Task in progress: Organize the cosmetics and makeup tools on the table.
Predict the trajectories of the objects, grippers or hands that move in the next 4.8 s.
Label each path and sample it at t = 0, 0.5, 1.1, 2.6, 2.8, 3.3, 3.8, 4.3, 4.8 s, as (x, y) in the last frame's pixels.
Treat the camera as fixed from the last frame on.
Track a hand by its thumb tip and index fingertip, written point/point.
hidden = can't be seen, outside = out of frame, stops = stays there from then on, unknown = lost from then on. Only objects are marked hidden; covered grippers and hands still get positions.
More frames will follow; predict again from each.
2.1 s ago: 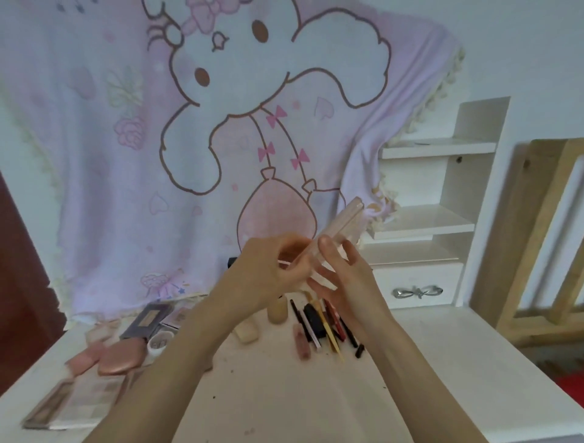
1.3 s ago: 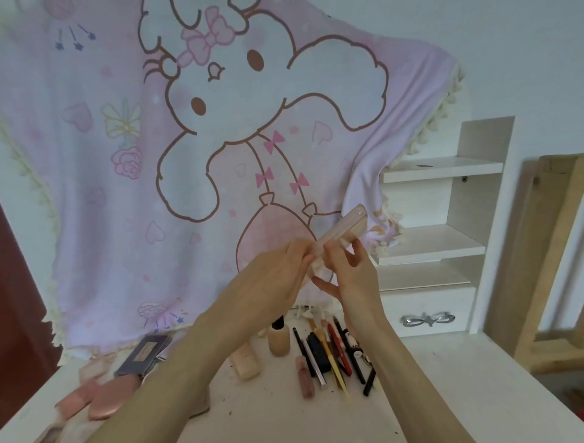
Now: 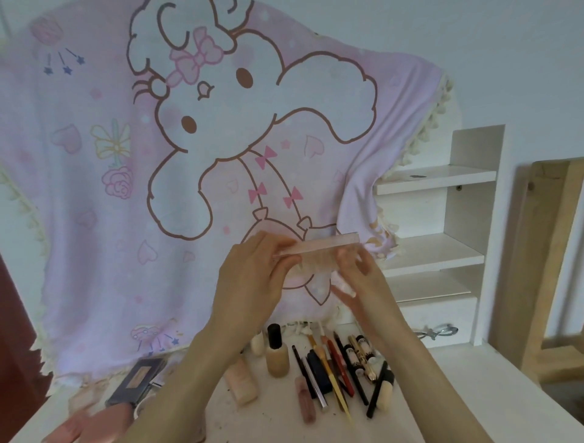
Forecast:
clear false eyelash case: (315, 254) (336, 265) (395, 329) (453, 396) (453, 395) (467, 389) stops
peach cosmetic tube: (240, 380) (240, 380) (240, 380) (240, 380) (240, 380) (240, 380) (240, 380) (234, 376) (254, 393)
pale peach tube cap: (246, 397) (246, 397) (246, 397) (246, 397) (246, 397) (246, 397) (246, 397) (247, 411) (247, 426)
left hand: (295, 252)/(293, 242) (327, 278)/(339, 259) (389, 288)/(397, 279) (440, 312)/(438, 309) (450, 336)/(441, 308) (383, 379)/(382, 350) outside/(262, 411) outside/(244, 419) (234, 440)/(221, 400)
right hand: (335, 250)/(343, 234) (339, 257)/(362, 228) (429, 315)/(414, 293) (452, 426)/(487, 373) (451, 427)/(483, 373) (422, 406)/(428, 369) outside/(288, 430) (234, 383)/(246, 375) (253, 400)/(254, 397)

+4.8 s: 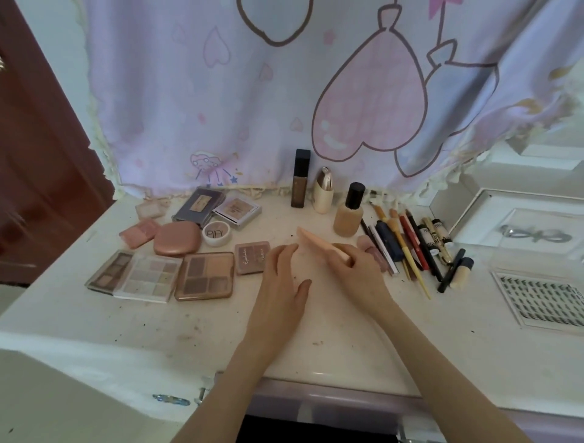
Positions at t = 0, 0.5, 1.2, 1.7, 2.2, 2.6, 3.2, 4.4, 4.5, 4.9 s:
peach cosmetic tube: (323, 245) (348, 251) (352, 272) (352, 282) (327, 243) (320, 240) (316, 236) (318, 241) stops
pale peach tube cap: (321, 270) (325, 286) (313, 278) (290, 260) (286, 240) (295, 237) (292, 233) stops
brown square foundation bottle: (298, 191) (298, 191) (298, 191) (298, 191) (298, 191) (298, 191) (298, 191) (315, 213) (324, 218) (339, 253)
black square cap: (302, 163) (302, 163) (302, 163) (302, 163) (302, 163) (302, 163) (302, 163) (305, 167) (315, 172) (305, 186)
left hand: (307, 278)/(297, 242) (335, 299)/(328, 254) (321, 283)/(315, 270) (296, 265)/(297, 266) (287, 239)/(280, 232) (290, 227)/(278, 225) (292, 216)/(275, 212) (311, 173)/(302, 170) (326, 176)/(310, 178) (347, 163)/(320, 190)
right hand: (326, 251)/(324, 248) (331, 271)/(325, 264) (340, 260)/(338, 266) (350, 282)/(345, 274) (338, 243)/(346, 245) (322, 250)/(334, 234) (312, 248)/(326, 225) (310, 240)/(335, 209) (306, 234)/(326, 204) (310, 248)/(310, 250)

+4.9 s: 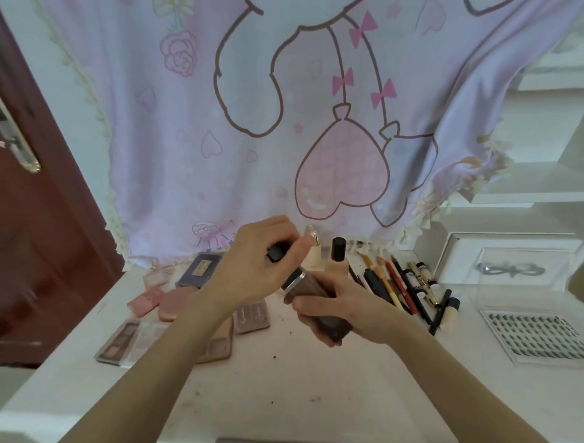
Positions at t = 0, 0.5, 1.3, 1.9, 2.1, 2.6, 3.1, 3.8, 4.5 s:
brown square foundation bottle: (318, 306) (312, 315) (293, 252) (283, 242) stops
black square cap: (278, 253) (273, 261) (256, 249) (270, 251) stops
cream oval bottle: (313, 255) (313, 255) (313, 255) (313, 255) (313, 255) (313, 255) (312, 253) (316, 220) (336, 231)
shiny rose-gold cap: (312, 234) (312, 234) (312, 234) (312, 234) (312, 234) (312, 234) (311, 231) (330, 204) (354, 209)
left hand: (310, 233)/(293, 254) (287, 238)/(274, 261) (264, 238)/(259, 243) (264, 256)/(269, 237) (265, 255)/(269, 237) (266, 251)/(264, 234) (281, 250)/(285, 240) (310, 283)/(295, 262) (305, 281)/(293, 258)
right hand: (288, 304)/(292, 306) (282, 310)/(291, 313) (282, 242)/(288, 237) (280, 245)/(280, 235) (285, 246)/(284, 226) (285, 247)/(287, 237) (307, 232)/(318, 231) (318, 211)/(325, 201) (344, 217)/(346, 212)

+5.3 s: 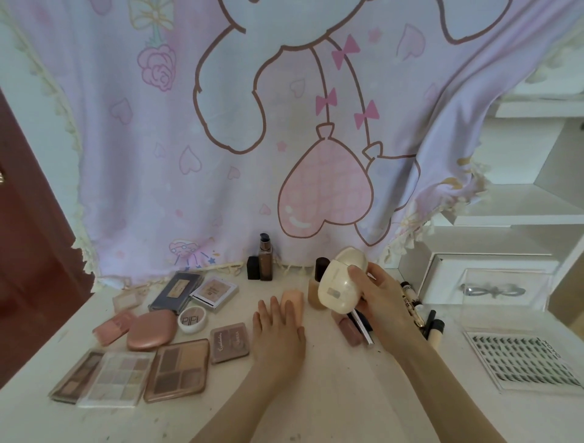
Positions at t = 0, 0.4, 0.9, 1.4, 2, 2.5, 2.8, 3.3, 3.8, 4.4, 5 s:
cream oval bottle: (339, 287) (343, 313) (343, 313) (316, 316) (330, 328) (331, 273) (328, 238) (318, 250) (311, 262) (303, 266) (307, 268)
shiny rose-gold cap: (353, 259) (332, 279) (308, 295) (290, 307) (293, 299) (300, 254) (296, 225) (290, 241) (293, 271) stops
left hand: (298, 321)/(285, 294) (307, 282)/(314, 259) (315, 294)/(323, 291) (297, 274)/(290, 296) (300, 265)/(309, 264) (305, 244)/(315, 237) (304, 219)/(311, 214) (296, 241)/(288, 235) (286, 259)/(297, 262) (291, 264)/(296, 265) (307, 264)/(333, 249)
right hand: (349, 267)/(342, 264) (343, 279)/(334, 273) (329, 287)/(314, 301) (310, 293)/(309, 290) (330, 304)/(309, 311) (330, 262)/(312, 267) (328, 231)/(313, 234) (314, 253)/(318, 246) (309, 265)/(315, 258) (307, 273)/(305, 257) (326, 301)/(324, 280)

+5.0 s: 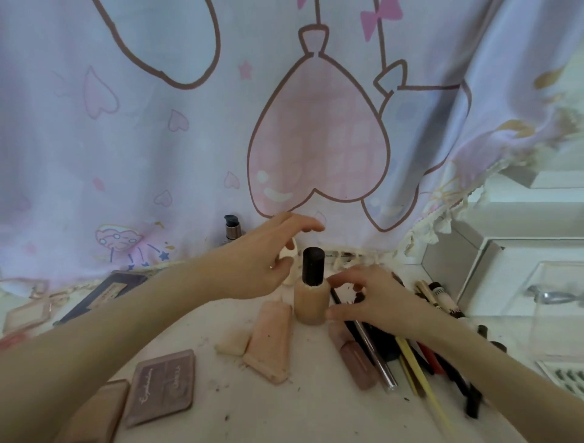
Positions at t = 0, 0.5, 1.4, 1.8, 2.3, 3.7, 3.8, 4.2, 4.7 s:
beige foundation bottle with black cap: (312, 292) (320, 272) (326, 255) stops
left hand: (290, 257)/(329, 232) (317, 235)/(339, 236) (338, 226)/(333, 226) (331, 226)/(333, 229) (329, 217)/(338, 212) (323, 222)/(337, 214) (325, 222)/(336, 214) (329, 220)/(340, 205) (281, 267)/(282, 221)
right hand: (321, 313)/(318, 281) (310, 285)/(318, 278) (317, 268)/(323, 258) (317, 266)/(321, 256) (316, 267)/(322, 255) (316, 268)/(321, 257) (318, 269)/(324, 260) (331, 263)/(331, 249) (305, 287)/(307, 252)

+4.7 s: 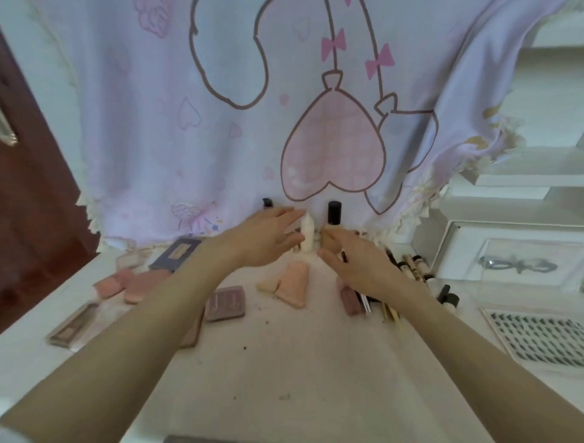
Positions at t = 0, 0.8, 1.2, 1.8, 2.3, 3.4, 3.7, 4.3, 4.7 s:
grey rectangular powder compact: (177, 254) (177, 254) (182, 255) (179, 240) (170, 194) (183, 198) (173, 200) (146, 217) (150, 225)
left hand: (303, 232)/(304, 204) (114, 281)/(126, 263) (181, 251)/(179, 247) (177, 253)/(176, 223) (184, 204)/(167, 157) (177, 185)/(187, 207) (169, 186)/(183, 206) (142, 200)/(152, 206) (137, 203)/(147, 205)
right hand: (318, 246)/(320, 225) (172, 265)/(172, 260) (195, 245)/(187, 244) (189, 219)/(185, 214) (177, 179)/(166, 178) (187, 181)/(187, 185) (181, 185)/(175, 187) (150, 224)/(155, 204) (156, 237)/(155, 220)

